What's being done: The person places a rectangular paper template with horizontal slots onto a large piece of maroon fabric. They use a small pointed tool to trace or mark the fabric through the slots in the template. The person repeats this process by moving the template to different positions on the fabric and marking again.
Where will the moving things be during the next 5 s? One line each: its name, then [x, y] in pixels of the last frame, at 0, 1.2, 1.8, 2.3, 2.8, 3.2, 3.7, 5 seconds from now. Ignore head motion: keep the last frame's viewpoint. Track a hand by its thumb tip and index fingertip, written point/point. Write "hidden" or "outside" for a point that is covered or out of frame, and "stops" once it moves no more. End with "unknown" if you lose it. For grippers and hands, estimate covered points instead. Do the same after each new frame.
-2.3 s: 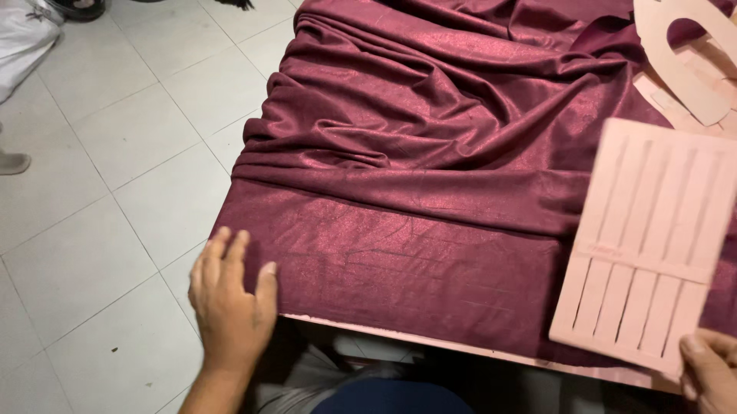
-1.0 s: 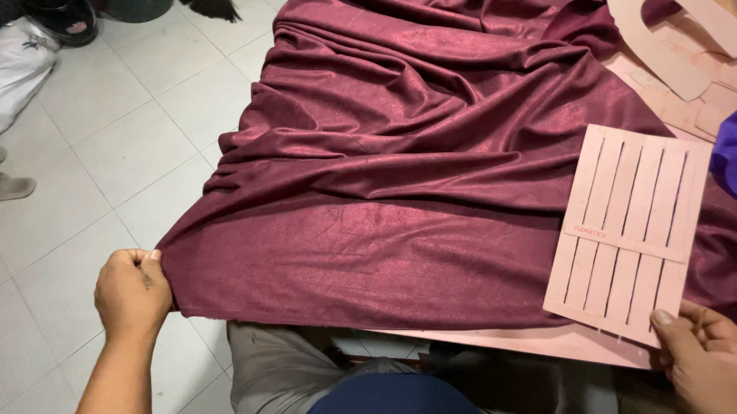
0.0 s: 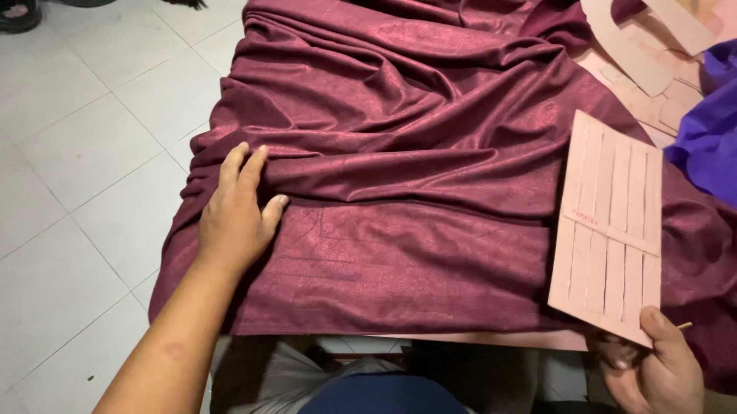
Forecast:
maroon fabric: [432, 149] [447, 142] [443, 157] [431, 152] [447, 155] [458, 151] [445, 137] [463, 156]
pink slotted paper template: [608, 228] [734, 228] [684, 206] [655, 168] [675, 159] [660, 196] [547, 125] [455, 285]
thin pointed marking tool: [684, 327] outside [732, 288] [697, 231] hidden hidden hidden hidden
left hand: [284, 198]/[261, 155] [303, 290]/[297, 279] [204, 303]/[207, 284] [303, 194]/[289, 159] [328, 208]/[326, 190] [296, 277]/[288, 257] [334, 328]/[333, 312] [355, 291]/[340, 247]
right hand: [653, 311]/[619, 285] [726, 285]/[702, 270] [695, 283]/[663, 274] [657, 225]/[644, 220] [676, 222]/[658, 224] [678, 260]/[652, 268] [565, 180]/[561, 192] [574, 265]/[584, 237]

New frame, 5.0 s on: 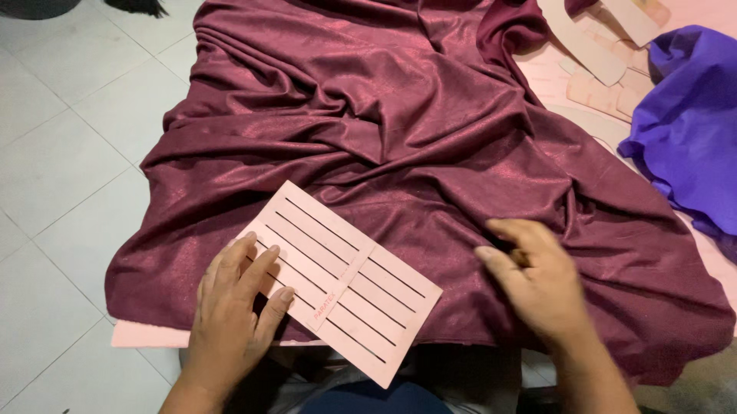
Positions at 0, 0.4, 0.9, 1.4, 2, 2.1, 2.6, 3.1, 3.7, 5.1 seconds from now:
maroon fabric: [386, 161] [393, 163] [402, 157] [408, 158] [405, 156] [409, 156] [405, 157] [396, 160] [397, 162] [418, 150]
pink slotted paper template: [334, 282] [355, 274] [356, 255] stops
thin pointed marking tool: hidden hidden [631, 149] [696, 291] hidden hidden hidden hidden [677, 266] hidden
left hand: [286, 294]/[270, 253] [291, 290]/[269, 241] [230, 234]/[210, 202] [230, 231]/[208, 202] [239, 237]/[214, 205] [236, 233]/[211, 199] [221, 230]/[210, 207] [405, 258]/[407, 225] [407, 265]/[407, 229] [397, 225]/[391, 179]
right hand: [486, 255]/[497, 228] [626, 208]/[627, 199] [604, 155]/[620, 138] [649, 284]/[705, 279] [610, 250]/[618, 245] [508, 305]/[514, 272] [615, 292]/[628, 280] [718, 278]/outside [633, 266]/[696, 235] [550, 214]/[556, 193]

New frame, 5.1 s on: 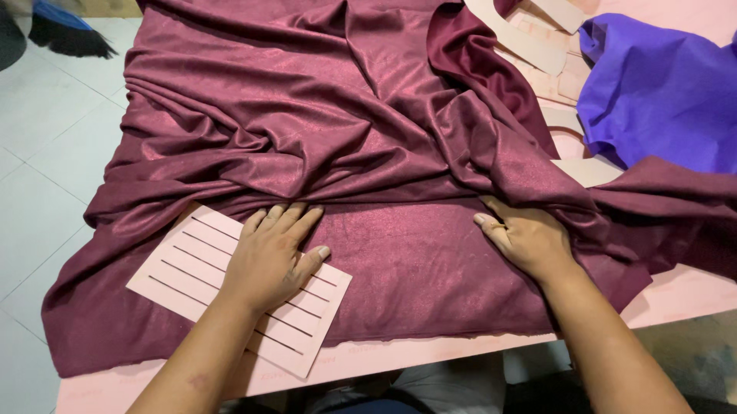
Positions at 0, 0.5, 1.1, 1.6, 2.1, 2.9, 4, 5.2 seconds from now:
maroon fabric: [346, 173] [338, 177] [338, 177] [338, 177] [338, 177] [338, 177] [338, 177] [332, 190]
pink slotted paper template: [236, 287] [227, 294] [212, 279] [318, 281] [376, 296] [383, 298] [394, 285] [380, 286]
thin pointed marking tool: hidden hidden [535, 304] [577, 289] [573, 291] [507, 322] [519, 307] [511, 317]
left hand: [326, 251]/[316, 206] [240, 282]/[226, 252] [99, 273]/[118, 269] [232, 285]/[240, 282] [292, 301]/[290, 291] [298, 300]/[297, 272] [268, 367]/[260, 326] [256, 372]/[259, 359]
right hand: [478, 218]/[484, 197] [440, 303]/[440, 281] [508, 291]/[515, 272] [555, 283]/[565, 268] [552, 284]/[565, 269] [479, 315]/[479, 296] [491, 328]/[487, 280] [475, 334]/[480, 286]

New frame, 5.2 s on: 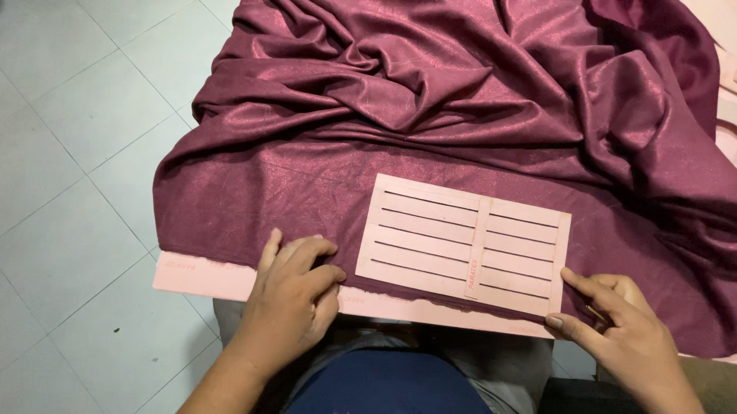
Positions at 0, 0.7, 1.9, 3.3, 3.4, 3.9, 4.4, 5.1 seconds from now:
maroon fabric: [443, 132] [447, 116] stops
thin pointed marking tool: [595, 313] [597, 315] hidden [589, 311] [591, 309] [512, 261] [403, 211] [390, 217]
left hand: [331, 292]/[336, 281] [338, 278]/[354, 262] [353, 279]/[359, 257] [453, 319]/[465, 278] [453, 316]/[467, 272] [460, 323]/[470, 285] [450, 325]/[471, 290] [458, 320]/[475, 281]
right hand: [548, 319]/[566, 273] [552, 321]/[564, 275] [558, 322]/[578, 286] [559, 315]/[571, 287] [564, 317]/[573, 287] [538, 247]/[518, 244] [404, 212]/[402, 209] [387, 219]/[392, 211]

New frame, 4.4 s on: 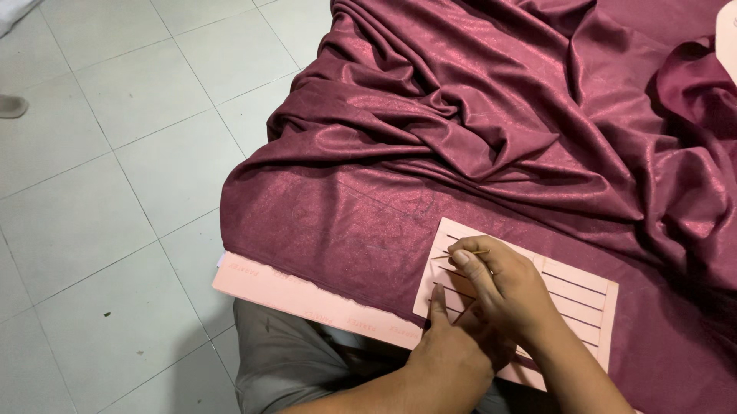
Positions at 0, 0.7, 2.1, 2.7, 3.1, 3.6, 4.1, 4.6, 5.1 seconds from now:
thin pointed marking tool: [458, 254] [449, 258] [447, 268] [447, 281] [470, 275] [478, 277] [478, 280] [478, 282] [484, 282]
left hand: [482, 374]/[505, 341] [489, 370]/[510, 333] [492, 366]/[511, 337] [489, 365]/[504, 334] [486, 365]/[507, 341] [479, 365]/[494, 339] [480, 366]/[491, 340] [476, 367]/[475, 343] [477, 366]/[488, 339]
right hand: [461, 256]/[457, 251] [448, 260]/[449, 252] [445, 268]/[444, 265] [441, 286]/[443, 283] [472, 274]/[467, 270] [475, 277]/[474, 272] [478, 283]/[475, 276] [488, 285]/[483, 279] [478, 282]/[477, 277]

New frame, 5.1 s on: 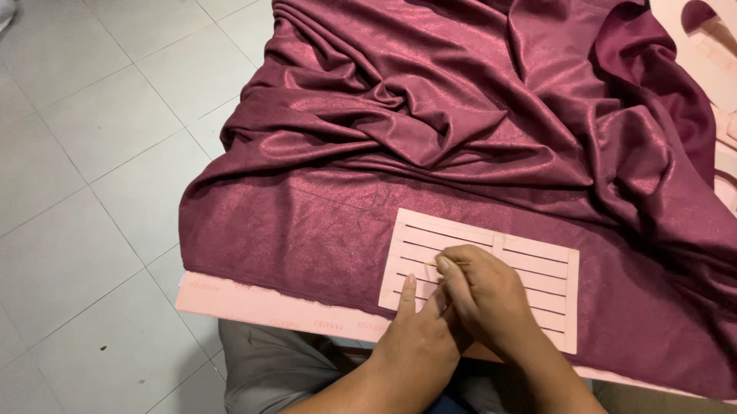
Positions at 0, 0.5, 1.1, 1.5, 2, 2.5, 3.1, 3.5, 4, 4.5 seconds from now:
thin pointed marking tool: [449, 263] [497, 270] [569, 280] [541, 290] [531, 294] [594, 303] [614, 306] [608, 301] [606, 314] [606, 327]
left hand: [455, 346]/[464, 318] [463, 346]/[469, 313] [458, 366]/[478, 303] [463, 366]/[490, 301] [471, 347]/[489, 300] [479, 351]/[492, 300] [491, 348]/[536, 291] [486, 337]/[564, 286] [488, 333]/[561, 286] [490, 341]/[557, 291]
right hand: [443, 264]/[443, 260] [492, 268]/[491, 268] [566, 274]/[557, 275] [539, 286]/[534, 284] [527, 292]/[525, 292] [585, 297]/[576, 296] [613, 300]/[602, 299] [602, 296]/[599, 292] [601, 304]/[595, 300] [602, 326]/[598, 318]

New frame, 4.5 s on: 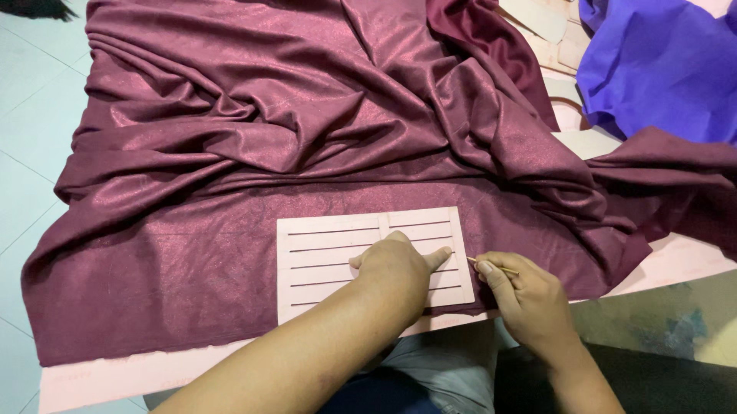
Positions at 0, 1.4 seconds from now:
thin pointed marking tool: [493, 266] [491, 239]
left hand: [400, 314]/[449, 246] [404, 316]/[429, 268]
right hand: [488, 266]/[487, 259] [487, 235]/[481, 234]

